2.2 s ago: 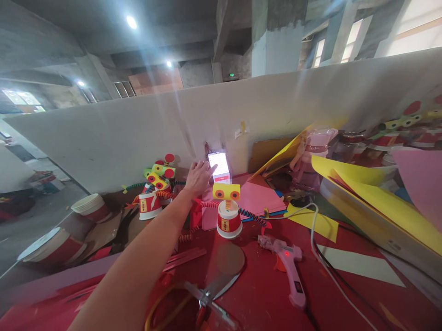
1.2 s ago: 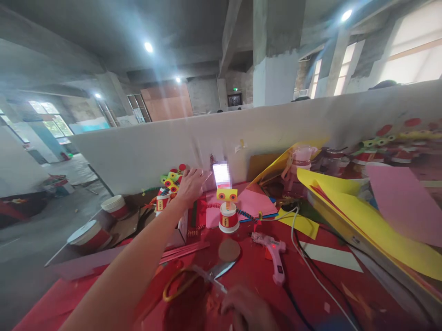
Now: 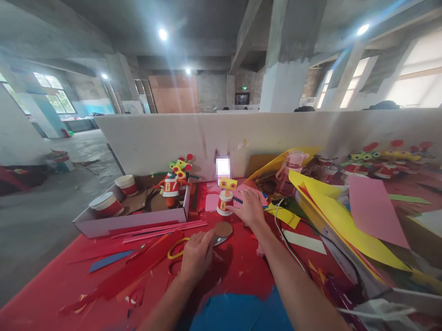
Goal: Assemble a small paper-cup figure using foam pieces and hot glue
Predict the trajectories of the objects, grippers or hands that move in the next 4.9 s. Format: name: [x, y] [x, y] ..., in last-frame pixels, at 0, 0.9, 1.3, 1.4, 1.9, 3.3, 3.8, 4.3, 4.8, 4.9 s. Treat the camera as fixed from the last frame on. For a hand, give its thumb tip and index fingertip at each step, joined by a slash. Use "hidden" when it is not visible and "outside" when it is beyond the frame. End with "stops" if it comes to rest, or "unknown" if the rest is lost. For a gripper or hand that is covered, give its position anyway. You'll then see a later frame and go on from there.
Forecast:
left hand: [210, 238]/[216, 231] [212, 239]/[217, 233] [213, 243]/[220, 240] [215, 244]/[222, 240] [215, 245]/[222, 240] [205, 176]/[211, 162] [211, 180]/[213, 166] [215, 193]/[210, 180] stops
right hand: [227, 203]/[238, 190] [228, 203]/[232, 194] [229, 206]/[231, 195] [230, 205]/[232, 195] [233, 204]/[239, 191] [206, 259]/[204, 249] unknown

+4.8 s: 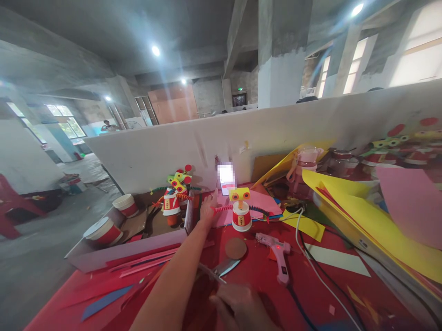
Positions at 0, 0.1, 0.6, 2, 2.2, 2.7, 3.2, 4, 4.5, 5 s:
left hand: [220, 204]/[216, 190] [220, 205]/[216, 191] [220, 206]/[218, 199] [209, 207]/[213, 197] [202, 210]/[206, 199] [214, 251]/[215, 260] [215, 259]/[219, 262] [218, 262]/[221, 269] [215, 263]/[223, 254] [223, 263]/[222, 269]
right hand: [216, 297]/[222, 313] [215, 298]/[222, 313] [216, 297]/[222, 313] [215, 296]/[221, 313] [216, 293]/[223, 312] [223, 285]/[227, 302] [223, 284]/[226, 301] [223, 284]/[227, 301] [223, 286]/[227, 304] [223, 286]/[228, 304]

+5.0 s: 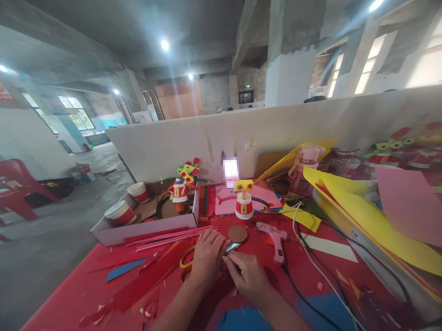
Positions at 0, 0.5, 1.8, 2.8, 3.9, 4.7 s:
right hand: [226, 258]/[230, 274] [226, 258]/[229, 274] [236, 249]/[236, 259] [234, 247]/[232, 254] [233, 249]/[234, 258] [232, 249]/[234, 259]

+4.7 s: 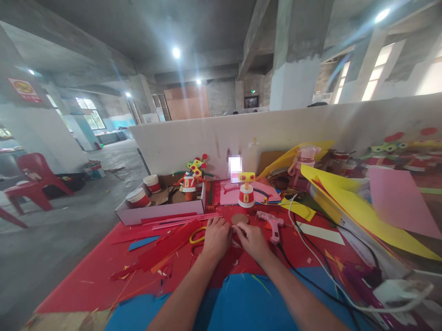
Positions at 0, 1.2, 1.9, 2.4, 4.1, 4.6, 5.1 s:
red paper-cup figure with yellow rectangular head: [247, 191] [247, 191] [247, 191] hidden hidden [173, 183] [173, 184]
left hand: [231, 228]/[229, 232] [246, 224]/[242, 220] [231, 219]/[232, 221] unknown
right hand: [234, 227]/[236, 236] [251, 217]/[249, 221] [237, 227]/[237, 235] [253, 213]/[249, 218] [243, 221]/[243, 225] [242, 223]/[242, 229] [241, 224]/[240, 229]

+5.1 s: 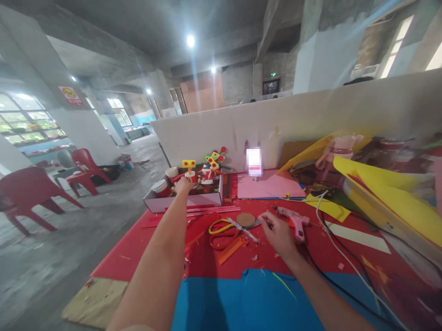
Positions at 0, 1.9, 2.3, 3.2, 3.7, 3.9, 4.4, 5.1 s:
left hand: [199, 182]/[188, 182] [188, 187]/[183, 182] [239, 185]/[244, 180] [251, 174]/[254, 167] [245, 169]/[249, 162] [247, 173]/[250, 166] stops

